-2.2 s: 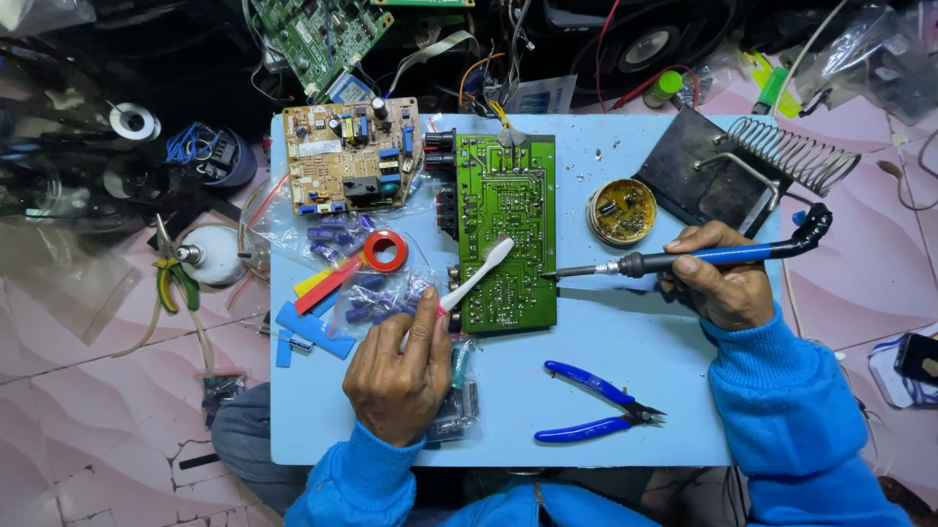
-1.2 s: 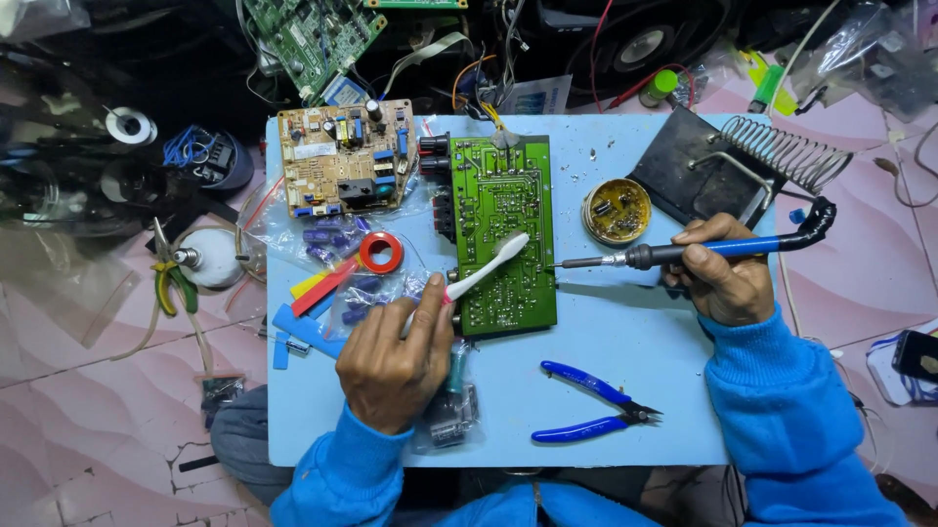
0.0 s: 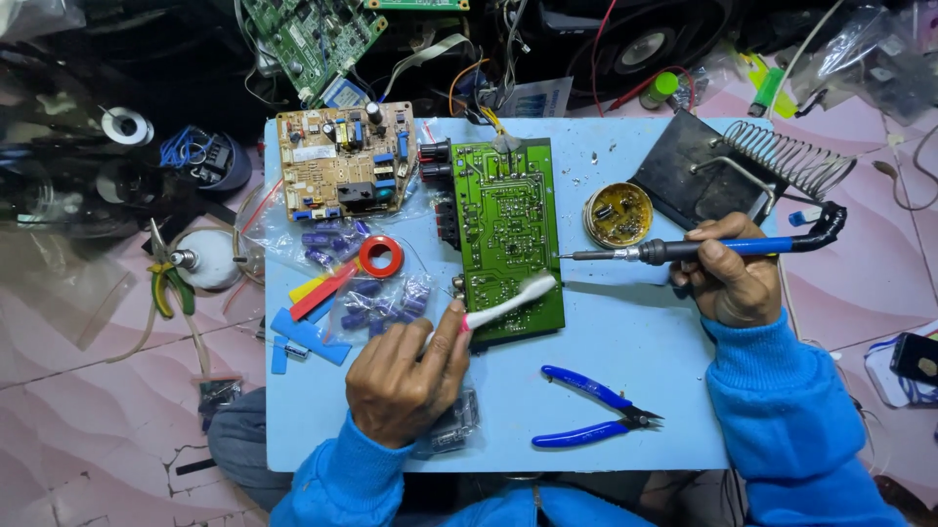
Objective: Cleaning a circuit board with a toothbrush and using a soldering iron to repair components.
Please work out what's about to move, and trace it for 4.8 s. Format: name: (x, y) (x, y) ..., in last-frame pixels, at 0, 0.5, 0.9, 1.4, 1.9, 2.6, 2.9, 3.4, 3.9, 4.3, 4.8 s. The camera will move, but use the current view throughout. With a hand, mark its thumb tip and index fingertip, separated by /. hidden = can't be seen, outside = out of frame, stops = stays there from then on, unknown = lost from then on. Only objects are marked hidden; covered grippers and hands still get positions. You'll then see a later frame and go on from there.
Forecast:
white and pink toothbrush: (488, 315) (451, 231) (455, 205) (439, 201) (425, 200) (432, 207) (450, 209) stops
blue soldering iron: (692, 250) (696, 249) (694, 252) (698, 252) (702, 254) (694, 261) (690, 260) (685, 266) (689, 265) (681, 288) (677, 307)
left hand: (456, 325)/(453, 297) (459, 255)/(426, 255) (471, 242)/(439, 225) (467, 246)/(449, 182) (463, 248)/(449, 185) stops
right hand: (713, 247)/(706, 238) (717, 244)/(707, 236) (713, 251)/(704, 239) (730, 250)/(714, 239) (734, 250)/(716, 241) (720, 259)/(708, 247) (719, 258)/(706, 246) (703, 264)/(696, 250) (708, 266)/(701, 250) (692, 296)/(691, 274) (690, 323)/(693, 295)

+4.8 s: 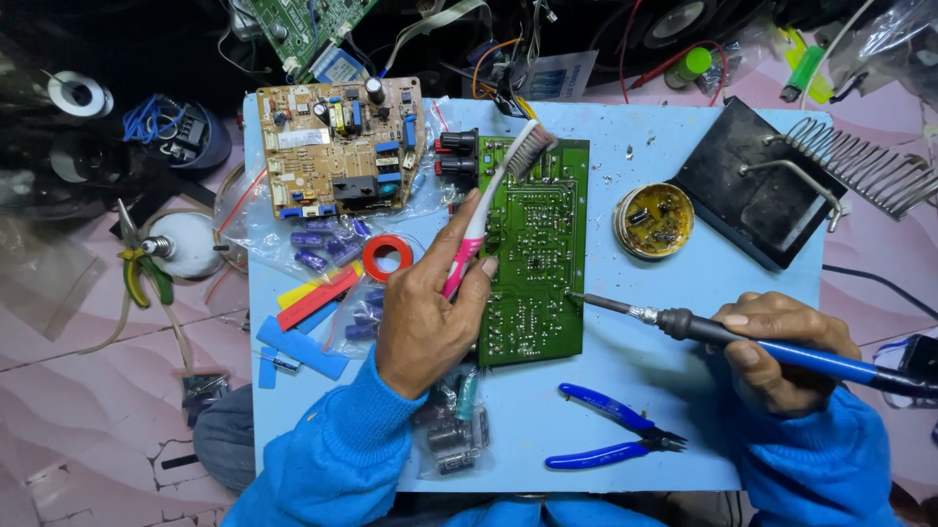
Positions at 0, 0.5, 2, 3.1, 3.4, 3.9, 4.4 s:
white and pink toothbrush: (478, 218) (481, 218) (477, 214) (479, 215) (480, 215) (538, 290) (495, 247)
blue soldering iron: (721, 335) (731, 325) (709, 315) (719, 318) (724, 316) (751, 301) (744, 306)
left hand: (482, 270)/(474, 195) (479, 271)/(471, 196) (478, 266)/(467, 192) (481, 267)/(471, 194) (482, 267)/(471, 195) (514, 303)/(511, 251) (480, 268)/(452, 212)
right hand: (735, 355)/(741, 324) (747, 335)/(754, 316) (721, 334)/(723, 302) (741, 337)/(744, 310) (744, 329)/(740, 304) (769, 312)/(772, 292) (768, 316)/(767, 297)

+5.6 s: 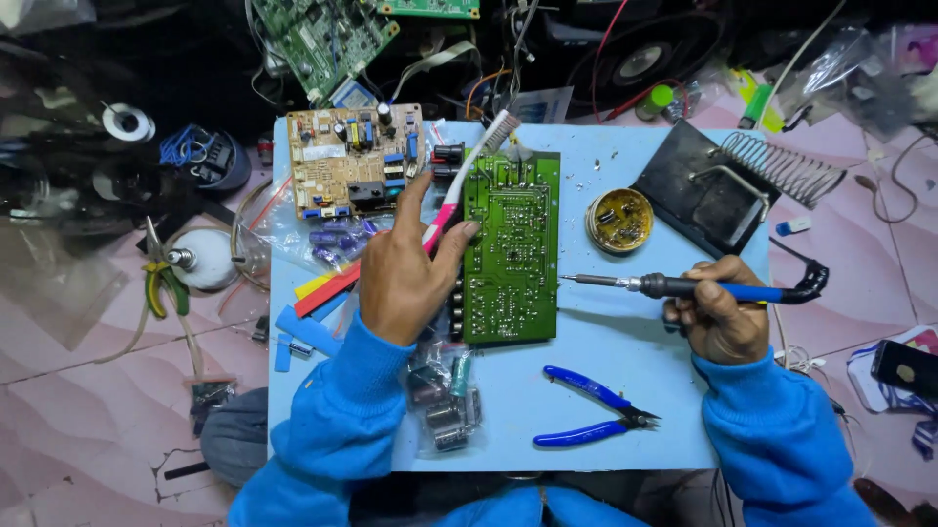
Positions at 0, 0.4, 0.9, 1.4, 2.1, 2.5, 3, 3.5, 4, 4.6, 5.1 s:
white and pink toothbrush: (454, 192) (479, 171) (491, 182) (488, 183) (494, 181) (494, 187) (475, 182) (482, 188) stops
blue soldering iron: (682, 287) (681, 244) (693, 254) (729, 272) (737, 264) (725, 236) (738, 244) (731, 245) (732, 248) stops
left hand: (467, 222)/(420, 172) (492, 203)/(434, 140) (475, 203)/(452, 139) (473, 208)/(443, 139) (482, 205)/(444, 138) (501, 210)/(438, 140) (488, 219)/(455, 150) (493, 217)/(463, 151) (477, 215)/(458, 155) (466, 224)/(453, 155) (467, 228)/(451, 158)
right hand: (709, 289)/(701, 279) (709, 237)/(693, 234) (729, 244)/(707, 244) (762, 263)/(757, 276) (776, 256)/(768, 267) (764, 240)/(738, 211) (765, 237)/(767, 244) (746, 235)/(759, 243) (746, 237)/(761, 245) (755, 241)/(770, 250) (759, 243)/(772, 252)

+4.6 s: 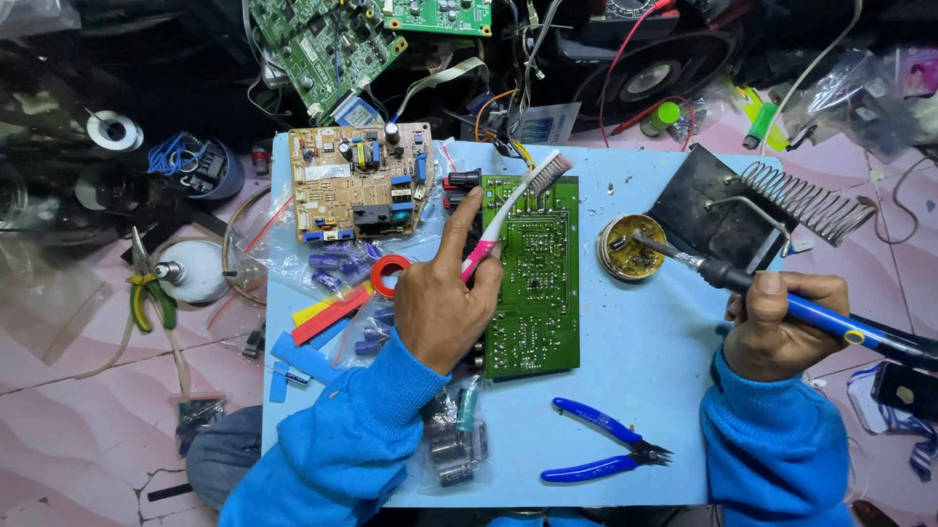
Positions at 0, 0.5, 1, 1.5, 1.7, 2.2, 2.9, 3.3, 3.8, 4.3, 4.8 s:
white and pink toothbrush: (492, 227) (496, 228) (495, 228) (479, 213) (464, 211) (481, 221) (477, 220) (469, 221) (473, 220) (472, 221) (450, 216)
blue soldering iron: (750, 285) (754, 289) (759, 292) (758, 294) (756, 295) (758, 293) (766, 287) (774, 277) (767, 277) stops
left hand: (481, 257)/(470, 189) (481, 261)/(467, 191) (479, 262)/(465, 191) (504, 263)/(466, 183) (496, 260)/(470, 195) (495, 262)/(463, 187) (495, 258)/(470, 194) (495, 259)/(482, 205) (494, 258)/(480, 210) (493, 261)/(481, 210) (497, 258)/(473, 204)
right hand: (774, 279)/(787, 287) (778, 281)/(789, 289) (787, 283)/(793, 291) (787, 284)/(794, 294) (787, 285)/(792, 295) (786, 283)/(792, 293) (806, 273)/(803, 289) (818, 256)/(802, 280) (804, 254)/(797, 279) (793, 253)/(789, 278) (801, 254)/(795, 279)

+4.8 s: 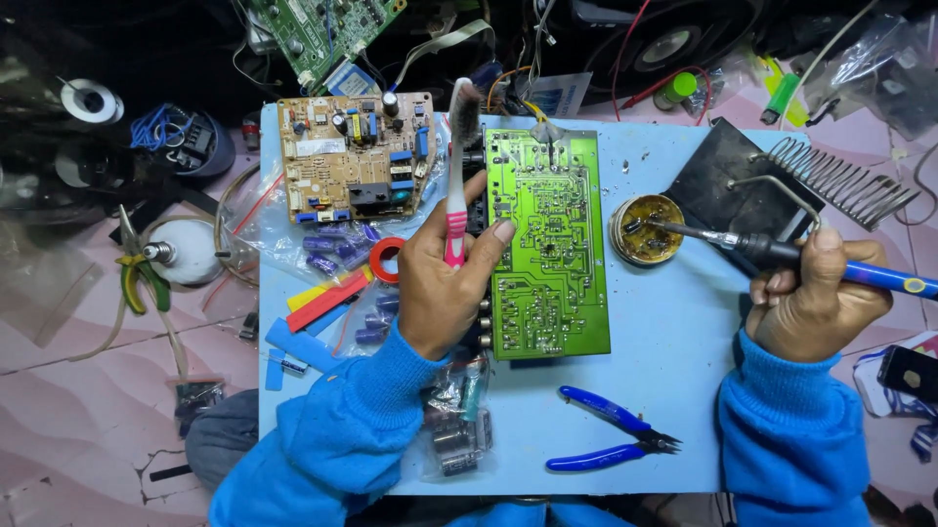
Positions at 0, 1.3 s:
white and pink toothbrush: (456, 187) (506, 207)
blue soldering iron: (791, 255) (705, 282)
right hand: (833, 230)/(823, 257) (739, 272)/(725, 276)

